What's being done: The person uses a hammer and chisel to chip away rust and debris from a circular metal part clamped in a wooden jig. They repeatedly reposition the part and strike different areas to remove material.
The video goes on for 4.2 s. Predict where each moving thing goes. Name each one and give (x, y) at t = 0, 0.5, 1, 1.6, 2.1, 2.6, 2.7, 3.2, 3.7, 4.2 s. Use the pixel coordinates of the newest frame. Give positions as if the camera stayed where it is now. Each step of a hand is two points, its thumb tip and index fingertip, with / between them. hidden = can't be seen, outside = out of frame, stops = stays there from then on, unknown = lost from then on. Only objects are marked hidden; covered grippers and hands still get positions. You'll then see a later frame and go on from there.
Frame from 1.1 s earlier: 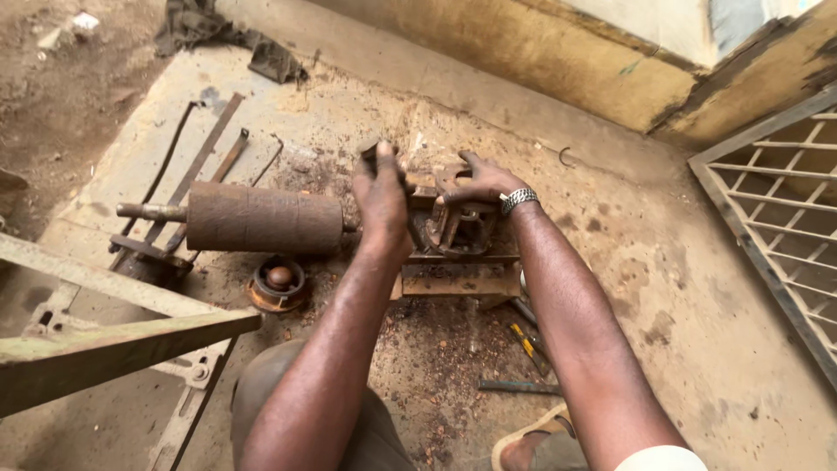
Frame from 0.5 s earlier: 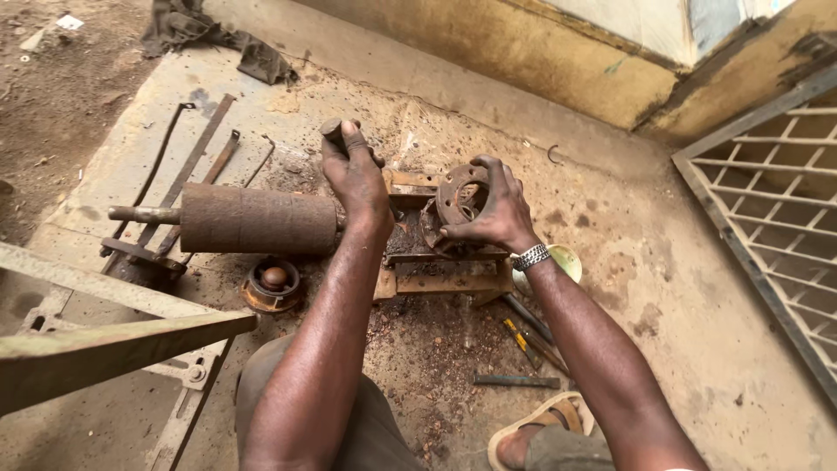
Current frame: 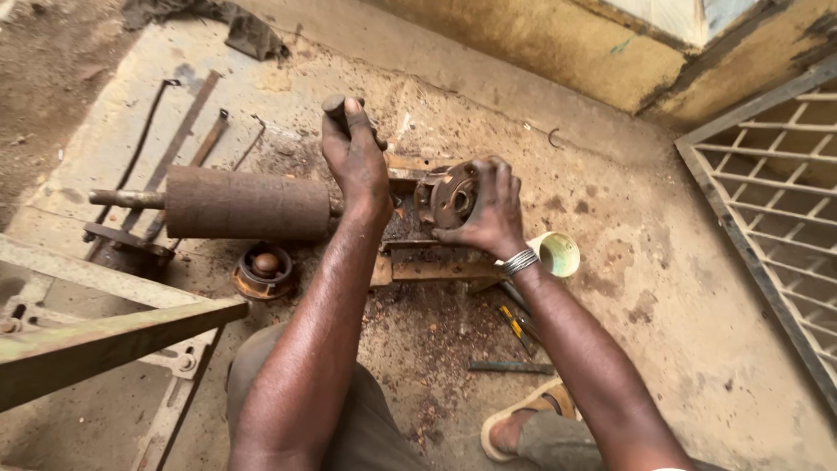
rusty circular flanged metal housing: (449, 198) (448, 198) (457, 186) (459, 188) (476, 185) (472, 187) (472, 188) (470, 184) (463, 187) (467, 180)
round-headed steel chisel: (337, 111) (347, 113) (361, 109) (358, 117) (500, 196) (502, 240) (501, 234) (494, 231) (489, 225) (500, 215)
heavy hammer with dark metal handle: (514, 294) (514, 294) (514, 294) (514, 294) (514, 294) (514, 294) (514, 294) (516, 297) (506, 295) (526, 270)
left hand: (349, 105)/(358, 107) (361, 109)/(365, 111) (375, 106)/(379, 109) (373, 112)/(373, 113) (502, 183)/(508, 176) (506, 247)/(507, 239) (506, 248)/(507, 234) (499, 241)/(499, 224) (482, 239)/(488, 221) (496, 230)/(500, 217)
right hand: (438, 237)/(475, 162) (435, 239)/(475, 157) (443, 228)/(477, 133) (437, 225)/(470, 140) (509, 280)/(498, 281) (489, 351)/(492, 344) (486, 343)/(490, 333) (508, 323)/(542, 304) (497, 311)/(516, 305) (505, 289)/(505, 293)

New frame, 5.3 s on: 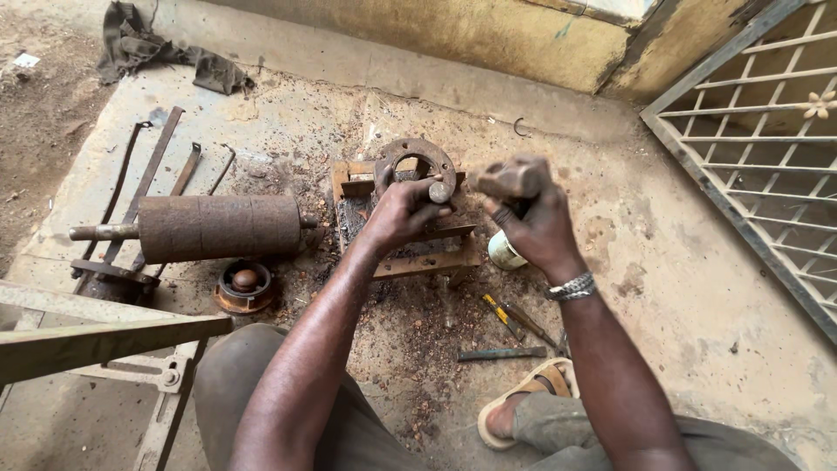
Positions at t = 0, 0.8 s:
round-headed steel chisel: (438, 194) (432, 178)
heavy hammer with dark metal handle: (514, 187) (490, 328)
left hand: (447, 211)/(449, 201) (441, 189)/(445, 187)
right hand: (487, 205)/(509, 168) (472, 295)/(472, 273)

